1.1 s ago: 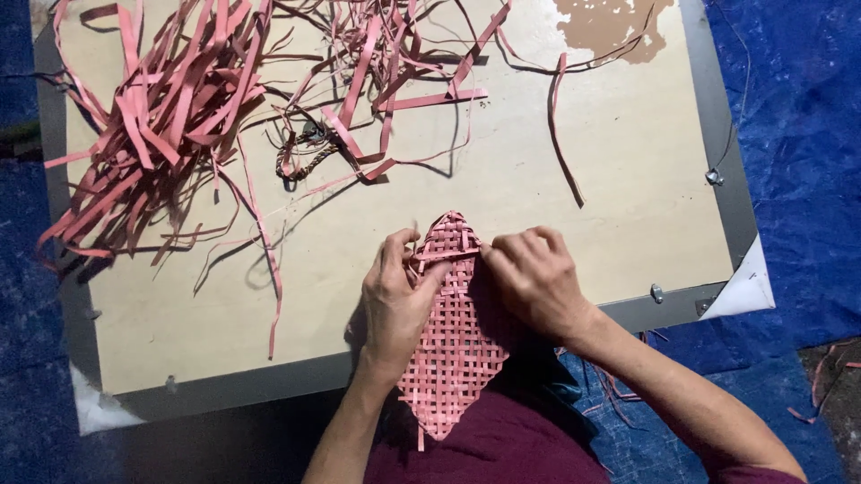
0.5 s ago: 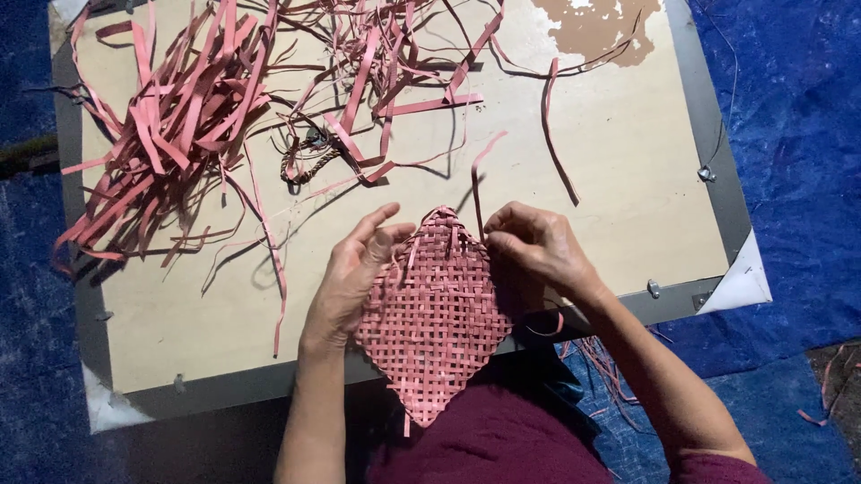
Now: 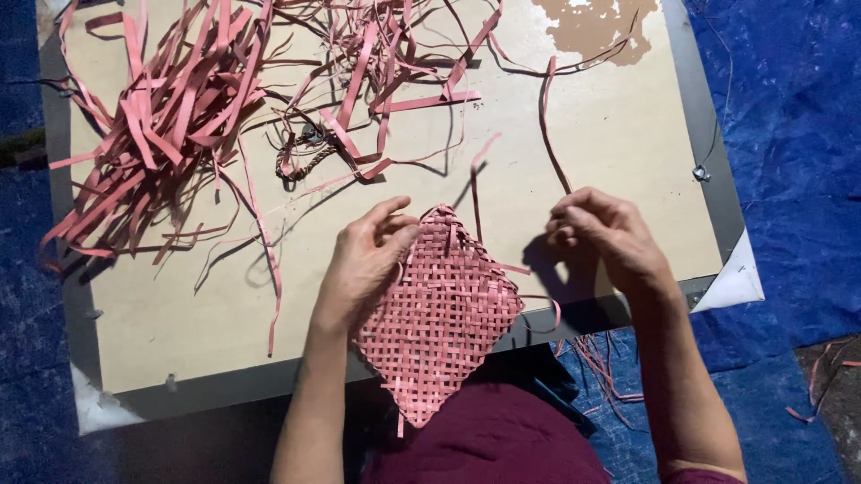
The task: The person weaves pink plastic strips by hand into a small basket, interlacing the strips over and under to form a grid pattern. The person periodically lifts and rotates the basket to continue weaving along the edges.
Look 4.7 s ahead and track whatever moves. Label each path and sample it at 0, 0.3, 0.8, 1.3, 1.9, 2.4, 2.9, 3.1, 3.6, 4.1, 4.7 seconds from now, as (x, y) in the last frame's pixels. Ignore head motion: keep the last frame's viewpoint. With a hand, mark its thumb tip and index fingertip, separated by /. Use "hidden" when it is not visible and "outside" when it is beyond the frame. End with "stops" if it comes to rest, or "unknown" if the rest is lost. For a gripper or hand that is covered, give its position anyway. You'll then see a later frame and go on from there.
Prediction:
pink woven square basket: (436, 316) (434, 321) (445, 334) (455, 321) (462, 334) (469, 346) (452, 266) (473, 272) (489, 277) (500, 267) (501, 242)
left hand: (421, 233)/(409, 203) (442, 248)/(436, 218) (409, 223)/(411, 211) (446, 217)/(443, 240) (448, 220)/(447, 252) (444, 233)/(442, 264) (393, 242)/(397, 244) (412, 239)/(405, 237) (429, 262)/(422, 240) (462, 310)/(450, 321) (446, 293)/(433, 295)
right hand: (567, 206)/(553, 206) (489, 246)/(483, 230) (479, 262)/(484, 266) (482, 245)/(488, 252) (481, 255)/(483, 261) (481, 252)/(483, 259) (535, 207)/(514, 199) (521, 228)/(511, 246) (539, 221)/(529, 250) (557, 219)/(547, 244) (560, 210)/(547, 213)

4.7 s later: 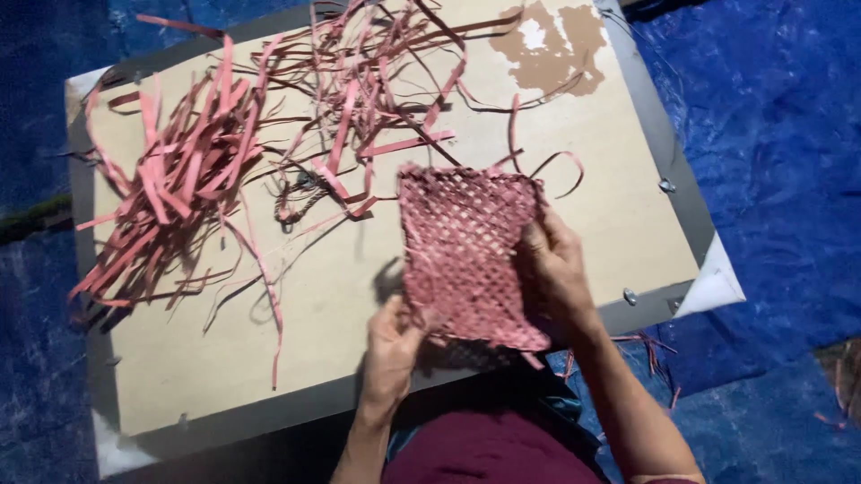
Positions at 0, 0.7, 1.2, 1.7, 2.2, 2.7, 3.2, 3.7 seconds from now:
pink woven square basket: (474, 257) (412, 211) (445, 288) (446, 324) (438, 314) (444, 189) (498, 54) (494, 43)
left hand: (431, 310)/(420, 312) (394, 299)/(374, 281) (371, 293)/(358, 260) (390, 294)/(400, 285) (374, 286)/(380, 278) (322, 282)/(334, 249) (366, 272)/(370, 260) (372, 273)/(373, 259)
right hand: (522, 224)/(513, 227) (512, 252)/(493, 247) (523, 252)/(486, 238) (491, 269)/(481, 252) (486, 256)/(477, 263) (519, 221)/(510, 210) (561, 84)/(563, 76) (550, 133)/(537, 154)

